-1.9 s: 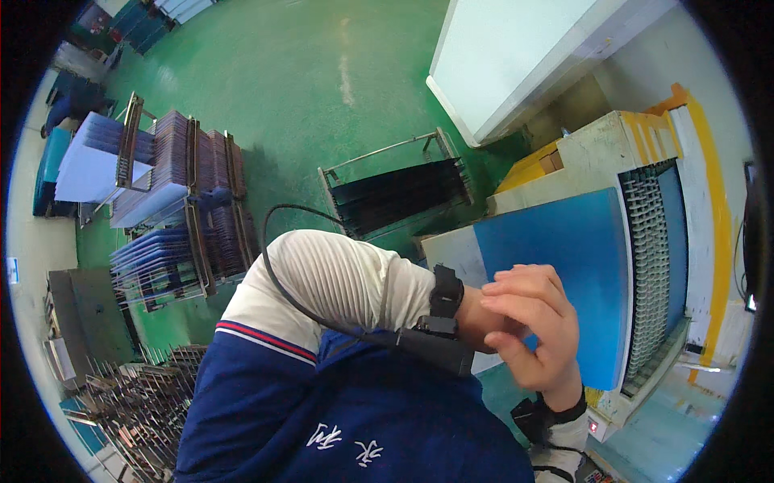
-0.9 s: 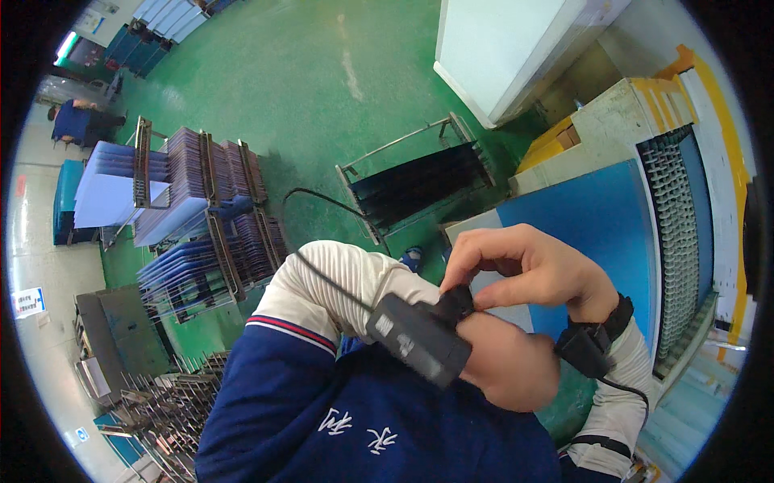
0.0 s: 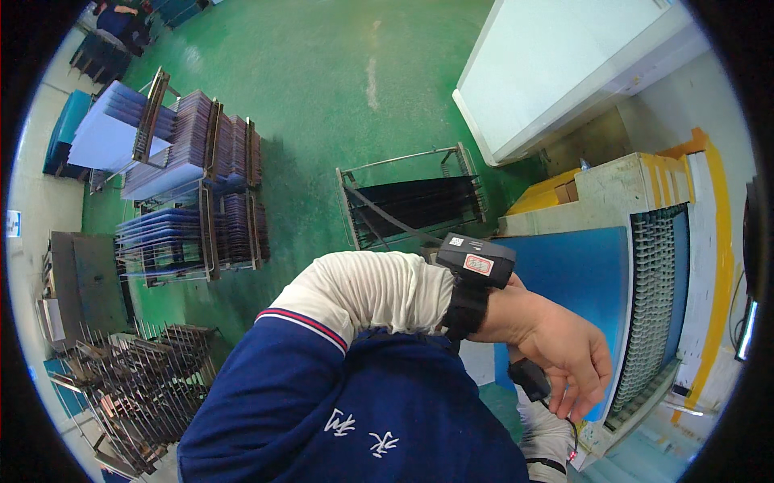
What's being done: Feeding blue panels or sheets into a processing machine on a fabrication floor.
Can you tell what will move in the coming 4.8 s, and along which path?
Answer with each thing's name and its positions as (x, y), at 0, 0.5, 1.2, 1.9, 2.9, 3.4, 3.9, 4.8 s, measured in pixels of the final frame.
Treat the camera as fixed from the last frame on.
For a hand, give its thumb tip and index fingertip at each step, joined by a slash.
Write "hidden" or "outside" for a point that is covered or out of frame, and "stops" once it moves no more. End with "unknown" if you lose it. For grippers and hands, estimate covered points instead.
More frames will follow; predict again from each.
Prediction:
left hand: (596, 401)/(583, 411) (598, 392)/(585, 400) (635, 308)/(628, 329) (625, 226)/(625, 242) (583, 215)/(574, 219) (572, 240)/(570, 231) (582, 242)/(577, 236) (567, 168)/(572, 182)
right hand: (491, 293)/(466, 269) (491, 279)/(470, 259) (495, 281)/(478, 261) (491, 273)/(478, 249) (479, 279)/(475, 242) (479, 285)/(476, 248) (489, 277)/(486, 249) (468, 285)/(478, 275)

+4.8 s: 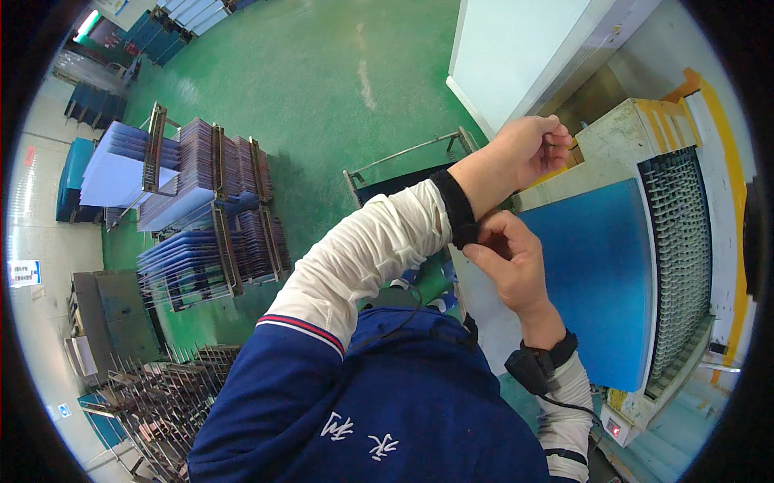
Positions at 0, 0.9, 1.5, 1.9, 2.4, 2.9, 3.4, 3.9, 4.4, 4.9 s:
left hand: (555, 120)/(563, 133) (544, 197)/(539, 197) (549, 131)/(548, 140) (545, 168)/(535, 171) (530, 224)/(522, 220) (555, 272)/(549, 266) (578, 70)/(593, 85) (562, 96)/(566, 112) (569, 113)/(570, 129) (528, 93)/(538, 104)
right hand: (470, 253)/(479, 241) (468, 233)/(467, 218) (460, 238)/(457, 215) (464, 231)/(456, 200) (487, 205)/(475, 201) (535, 194)/(520, 187) (489, 248)/(484, 192) (476, 241)/(483, 199) (477, 235)/(484, 195) (465, 229)/(491, 195)

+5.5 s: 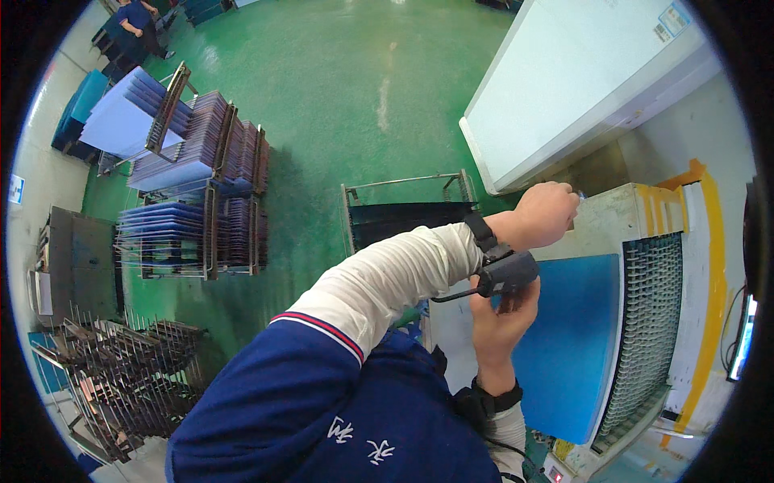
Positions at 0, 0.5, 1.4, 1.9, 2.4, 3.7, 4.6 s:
left hand: (572, 212)/(563, 212) (565, 201)/(565, 212) (548, 176)/(553, 187) (558, 161)/(565, 173) (551, 151)/(559, 162) (566, 204)/(572, 214) (331, 229)/(334, 233)
right hand: (472, 291)/(507, 270) (472, 276)/(497, 262) (464, 279)/(492, 256) (466, 279)/(495, 259) (468, 280)/(489, 262) (512, 289)/(476, 263) (582, 360)/(594, 354)

